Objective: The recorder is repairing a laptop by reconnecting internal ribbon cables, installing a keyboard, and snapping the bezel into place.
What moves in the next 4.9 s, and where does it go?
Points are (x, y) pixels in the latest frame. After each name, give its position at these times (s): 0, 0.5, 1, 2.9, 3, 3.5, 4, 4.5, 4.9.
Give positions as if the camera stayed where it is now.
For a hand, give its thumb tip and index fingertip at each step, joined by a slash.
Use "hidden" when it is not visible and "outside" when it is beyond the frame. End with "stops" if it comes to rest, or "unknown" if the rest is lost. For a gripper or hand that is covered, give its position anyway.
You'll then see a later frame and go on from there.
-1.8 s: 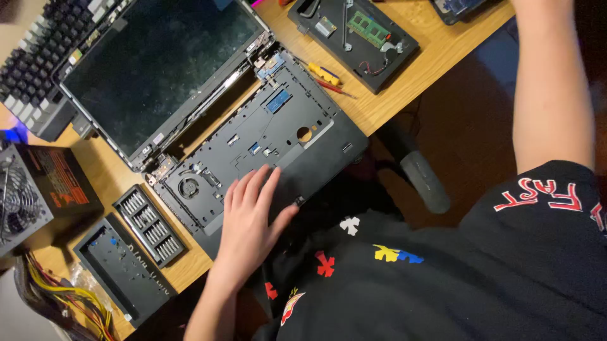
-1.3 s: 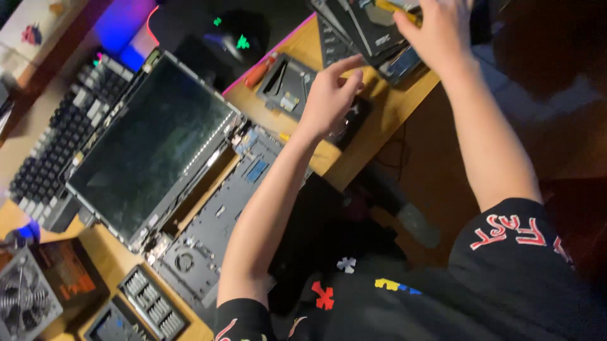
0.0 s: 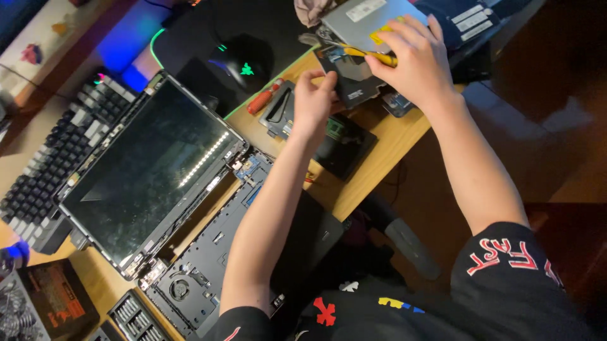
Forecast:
black laptop keyboard with ribbon cable: (413, 52) (372, 79) (360, 89) (242, 158) (236, 171) (246, 232) (253, 206) (259, 248) (243, 338)
silver optical drive with yellow label: (373, 19) (341, 45) (325, 45) hidden hidden hidden hidden hidden hidden
yellow-handled tool: (370, 56) (363, 42) (336, 68) hidden hidden hidden hidden hidden hidden
left hand: (334, 73)/(328, 72) (296, 94)/(296, 91) (289, 103)/(290, 100) (154, 238)/(156, 223) (161, 253)/(163, 239) (223, 315)/(215, 301) (294, 316)/(269, 284) (274, 286)/(279, 271) outside/(248, 329)
right hand: (375, 58)/(382, 42) (356, 64)/(379, 35) (341, 78)/(350, 50) (300, 82)/(302, 85) (301, 98)/(301, 100) (267, 168)/(262, 159) (279, 204)/(258, 190) (293, 236)/(281, 226) (300, 274)/(286, 278)

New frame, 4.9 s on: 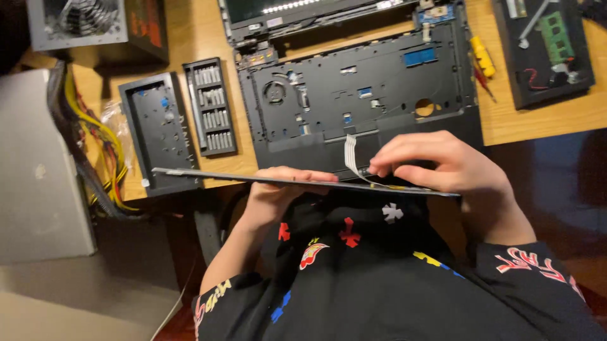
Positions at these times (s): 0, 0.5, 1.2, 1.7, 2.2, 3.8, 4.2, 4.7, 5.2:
black laptop keyboard with ribbon cable: (305, 183) (319, 175) (327, 124) (302, 89) (324, 89) (317, 35) (321, 37) (323, 22) (323, 27)
left hand: (296, 190)/(309, 177) (312, 190)/(317, 179) (312, 154)/(307, 133) (303, 131)/(300, 115) (319, 128)/(320, 113) (355, 62)/(351, 31) (352, 51)/(343, 25) (356, 45)/(355, 35) (364, 47)/(377, 47)
right hand: (402, 172)/(383, 164) (368, 188)/(350, 166) (388, 150)/(369, 126) (410, 106)/(393, 78) (445, 105)/(420, 74) (432, 1)/(428, 18) (379, 73)/(370, 57) (375, 57)/(374, 53) (381, 36)/(383, 37)

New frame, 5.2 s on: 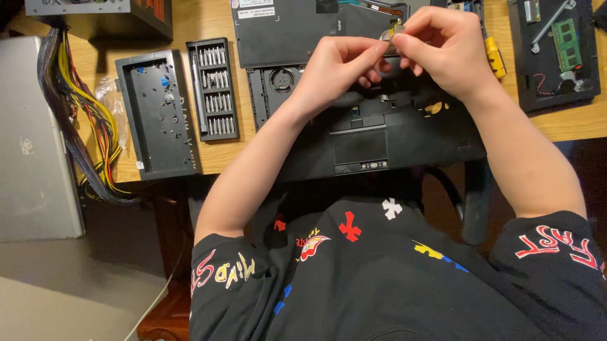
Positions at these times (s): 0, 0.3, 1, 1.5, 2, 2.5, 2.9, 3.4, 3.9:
black laptop keyboard with ribbon cable: (341, 23) (341, 20) (340, 21) (338, 24) (336, 26) (338, 28) (338, 30) stops
left hand: (381, 48)/(392, 50) (381, 53)/(391, 48) (386, 50)/(391, 50) (386, 52)/(393, 51) (387, 55)/(395, 54) (387, 58)/(394, 58) (385, 50)/(385, 59) (386, 52)/(388, 46) (384, 55)/(377, 59)
right hand: (398, 39)/(400, 41) (398, 40)/(398, 41) (407, 36)/(397, 38) (408, 44)/(398, 40) (408, 45)/(400, 47) (410, 42)/(404, 53) (404, 44)/(399, 43) (399, 53)/(394, 51) (400, 50)/(397, 54)

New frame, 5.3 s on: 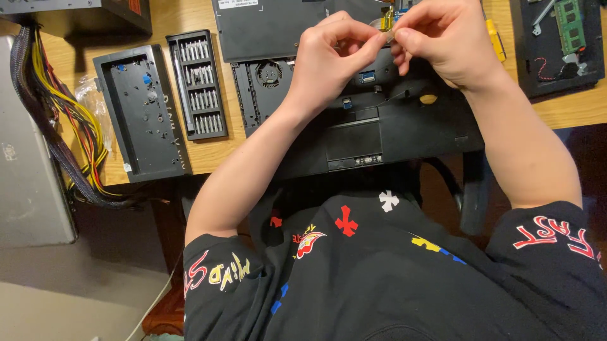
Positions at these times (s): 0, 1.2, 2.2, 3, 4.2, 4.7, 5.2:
black laptop keyboard with ribbon cable: (322, 17) (335, 4) outside (333, 4) (336, 16) (333, 20) (332, 24)
left hand: (380, 41)/(380, 40) (377, 30)/(381, 21) (374, 30)/(374, 6) (372, 41)/(374, 13) (378, 58)/(386, 15) (376, 61)/(385, 20) (374, 64)/(386, 25)
right hand: (400, 33)/(398, 36) (525, 35)/(527, 29) (393, 94)/(393, 79) (399, 72)/(389, 69) (408, 60)/(398, 58) (405, 61)/(395, 61) (404, 64)/(395, 63)

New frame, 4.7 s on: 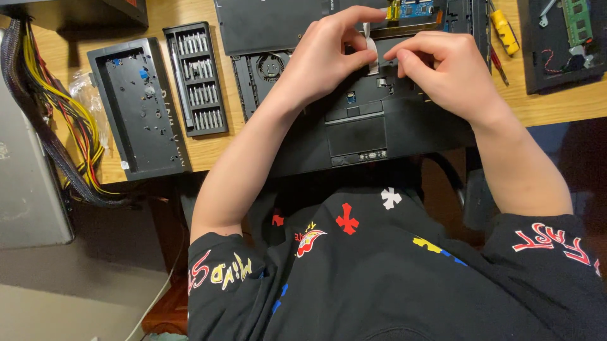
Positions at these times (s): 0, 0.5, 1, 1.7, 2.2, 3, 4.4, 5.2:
black laptop keyboard with ribbon cable: (329, 12) (328, 16) (329, 18) (328, 19) (327, 20) (327, 22) (327, 30) (327, 30)
left hand: (372, 54)/(381, 13) (371, 58)/(382, 18) (371, 57)/(383, 19) (370, 57)/(380, 18) (370, 60)/(382, 18) (369, 63)/(383, 19) (353, 72)/(366, 60) (351, 77)/(365, 65)
right hand: (401, 55)/(391, 55) (401, 58)/(391, 56) (400, 59)/(391, 57) (399, 59)/(389, 59) (399, 60)/(389, 60) (398, 62)/(389, 60) (384, 87)/(380, 78) (387, 87)/(381, 81)

